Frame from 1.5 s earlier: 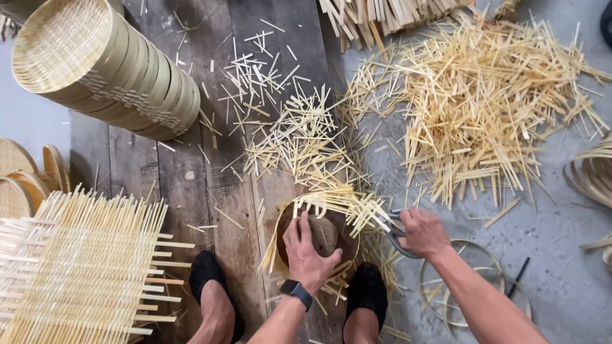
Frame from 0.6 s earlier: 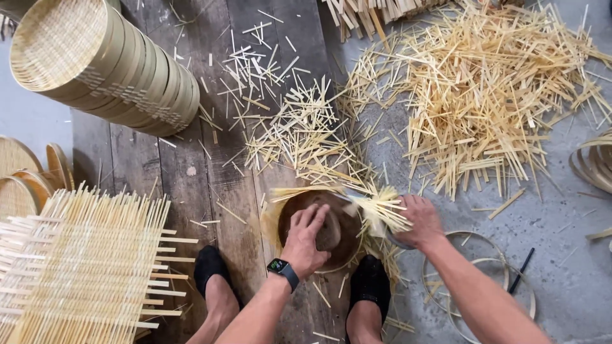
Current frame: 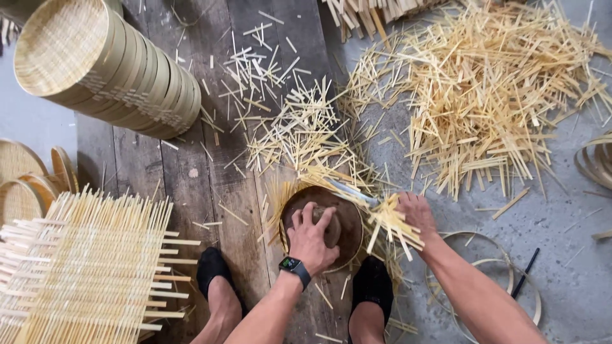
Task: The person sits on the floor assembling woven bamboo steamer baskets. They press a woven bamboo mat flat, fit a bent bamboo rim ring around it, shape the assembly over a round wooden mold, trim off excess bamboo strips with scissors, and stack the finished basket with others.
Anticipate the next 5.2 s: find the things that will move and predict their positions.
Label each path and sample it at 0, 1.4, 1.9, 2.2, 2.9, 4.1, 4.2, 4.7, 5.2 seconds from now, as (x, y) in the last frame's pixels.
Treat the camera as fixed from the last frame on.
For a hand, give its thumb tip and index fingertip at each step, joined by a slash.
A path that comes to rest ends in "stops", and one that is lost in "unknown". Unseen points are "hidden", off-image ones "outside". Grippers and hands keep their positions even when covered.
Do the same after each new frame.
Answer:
metal scissors: (368, 201) (386, 213) (382, 207) (383, 196) hidden (438, 198) stops
round wooden mold: (322, 227) (319, 232) (318, 233) (320, 230) (318, 231) (329, 239) stops
round woven bamboo basket: (321, 229) (319, 234) (318, 234) (321, 232) (318, 233) (330, 238) (330, 237) (334, 238) (332, 243)
left hand: (334, 247)/(332, 206) (334, 256)/(335, 208) (336, 248)/(325, 202) (336, 249)/(328, 204) (323, 256)/(335, 217) (331, 192)/(327, 190) (334, 194)/(328, 192) (292, 216)/(288, 219) (289, 233)/(289, 237)
right hand: (393, 215)/(393, 204) (403, 217)/(402, 209) (398, 214)/(397, 208) (400, 212)/(397, 203) (397, 216)/(397, 208) (363, 226)/(367, 224) (362, 226)/(366, 229) (370, 244)/(373, 242) (376, 244)/(370, 240)

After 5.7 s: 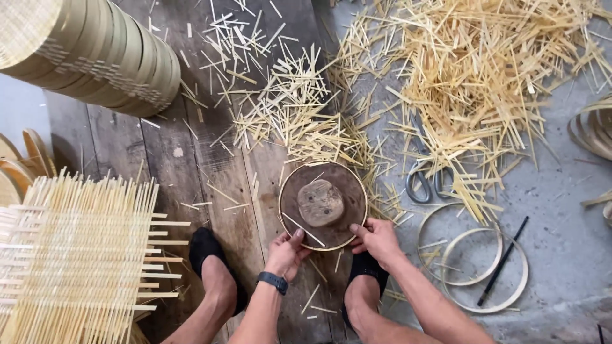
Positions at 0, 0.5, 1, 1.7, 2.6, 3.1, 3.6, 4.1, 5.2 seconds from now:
round wooden mold: (322, 204) (339, 214) (390, 211) (398, 210) (412, 213) (349, 208) (309, 195) (294, 188) hidden
round woven bamboo basket: (322, 206) (325, 193) (287, 192) (277, 161) outside (2, 4) stops
woven bamboo mat: (82, 260) (82, 260) (82, 260) (82, 260) (82, 260) (82, 260) (82, 260) (94, 246) (292, 200)
left hand: (300, 230)/(304, 228) (317, 205)/(311, 195) (253, 219)/(260, 212) (245, 202)/(259, 197) (52, 42)/(61, 31) (282, 183)/(285, 186) (220, 221)/(226, 200) (159, 217)/(165, 207) (288, 245)/(303, 201)
right hand: (352, 226)/(353, 230) (331, 233)/(359, 199) (419, 229)/(408, 192) (427, 227)/(422, 197) (433, 223)/(442, 200) (382, 217)/(364, 191) (343, 203)/(335, 205) (349, 196)/(344, 193) (355, 218)/(349, 202)

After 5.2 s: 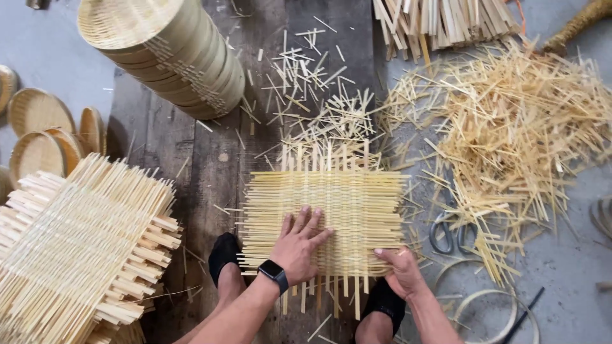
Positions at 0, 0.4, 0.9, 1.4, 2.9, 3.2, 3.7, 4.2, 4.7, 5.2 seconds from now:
woven bamboo mat: (323, 224) (329, 213) (334, 211) (325, 219) (325, 219) (325, 219) (328, 215) (330, 215) (332, 212) (329, 219)
bamboo rim ring: (493, 325) (519, 333) (585, 320) (384, 298) (316, 284) (319, 224) (324, 221) (326, 226) (325, 222) (318, 223)
left hand: (310, 267)/(332, 227) (322, 266)/(341, 219) (342, 245)/(348, 207) (309, 190)/(326, 197) (290, 198)/(292, 216) (283, 196)/(286, 198) (289, 213)/(282, 208) (291, 216)/(287, 211) (292, 214)/(289, 209) (331, 189)/(328, 173)
right hand: (378, 251)/(372, 236) (484, 300)/(509, 305) (518, 324)/(524, 317) (499, 235)/(506, 209) (404, 198)/(410, 219) (377, 211)/(381, 204) (374, 209)/(378, 202) (374, 207)/(379, 201) (376, 210)/(381, 205) (310, 271)/(318, 224)

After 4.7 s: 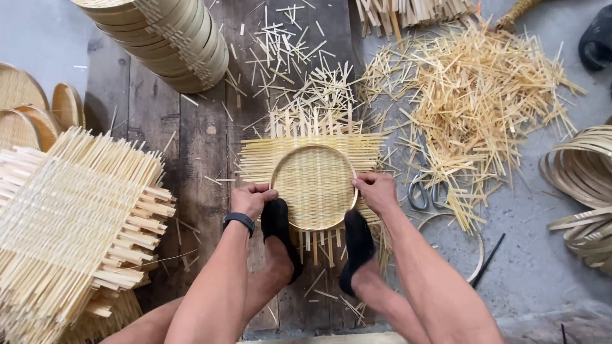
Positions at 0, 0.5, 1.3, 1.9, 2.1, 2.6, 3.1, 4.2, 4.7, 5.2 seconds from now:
metal scissors: (426, 182) (426, 182) (426, 182) (426, 182) (426, 182) (426, 182) (426, 182) (413, 211) (360, 203) (362, 196)
left hand: (274, 192)/(271, 188) (314, 163)/(311, 148) (311, 145)/(308, 153) (273, 157)/(274, 162) (279, 158)/(283, 170) (289, 158)/(280, 158) (315, 235)/(316, 223) (352, 200)/(340, 140) (336, 199)/(329, 195) (335, 196)/(327, 192)
right hand: (354, 183)/(357, 180) (296, 242)/(302, 198) (321, 151)/(320, 153) (290, 145)/(300, 153) (285, 148)/(300, 154) (397, 172)/(400, 169) (410, 211)/(426, 202) (402, 236)/(400, 225) (353, 217)/(367, 229) (352, 206)/(363, 217)

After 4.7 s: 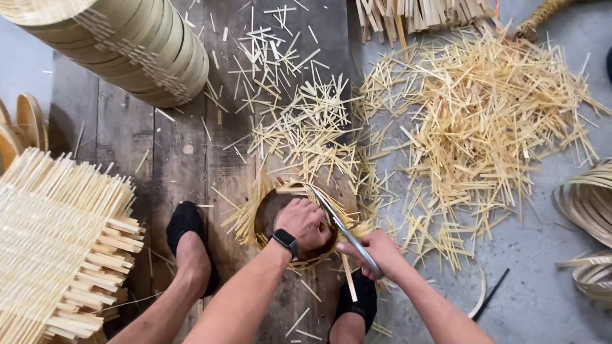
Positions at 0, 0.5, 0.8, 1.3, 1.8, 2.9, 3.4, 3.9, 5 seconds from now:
metal scissors: (349, 235) (350, 232) (401, 243) (368, 220) (381, 214) (377, 207) (383, 212) (378, 210) (371, 207)
round wooden mold: (293, 222) (292, 222) (294, 218) (308, 222) (320, 225) (321, 227) (313, 223) (321, 225) (321, 227)
woven bamboo mat: (293, 224) (292, 225) (295, 220) (308, 228) (318, 231) (321, 233) (309, 225) (319, 225) (319, 227)
left hand: (324, 228)/(316, 222) (322, 224)/(314, 218) (321, 234)/(283, 194) (326, 244)/(306, 198) (320, 255)/(329, 209) (336, 225)/(294, 176) (336, 233)/(303, 200) (336, 244)/(307, 199) (319, 254)/(327, 207)
right hand: (341, 248)/(358, 261) (340, 239)/(353, 251) (390, 247)/(406, 252) (375, 229)/(393, 226) (390, 219)/(396, 217) (377, 216)/(394, 195) (378, 224)/(394, 212) (385, 224)/(391, 203) (393, 211)/(397, 216)

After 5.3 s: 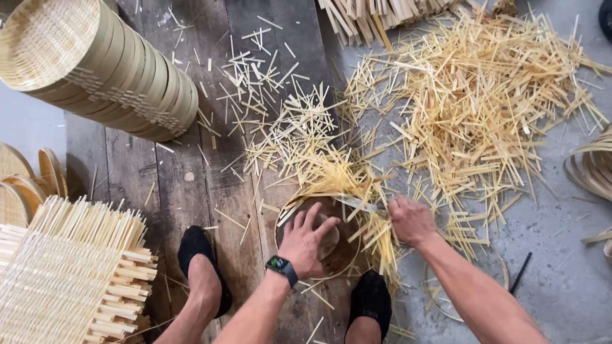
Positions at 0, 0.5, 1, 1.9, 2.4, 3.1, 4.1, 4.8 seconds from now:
metal scissors: (373, 208) (382, 212) (398, 218) (425, 199) stops
round wooden mold: (321, 235) (319, 233) (318, 234) (328, 242) (327, 243) (326, 244) (348, 234) (393, 239)
woven bamboo mat: (319, 235) (318, 234) (318, 235) (328, 242) (327, 242) (326, 245) (340, 224) (291, 221)
left hand: (316, 263)/(337, 215) (332, 259)/(333, 209) (322, 263)/(338, 225) (316, 199)/(309, 192) (335, 196)/(328, 194) (288, 239)/(286, 240) (314, 257)/(308, 228) (244, 237)/(251, 234)
right hand: (399, 208)/(398, 207) (396, 212)/(396, 207) (394, 218)/(404, 213) (376, 229)/(384, 217) (360, 226)/(363, 224) (363, 243)/(361, 243) (347, 251)/(362, 221) (423, 270)/(412, 249)

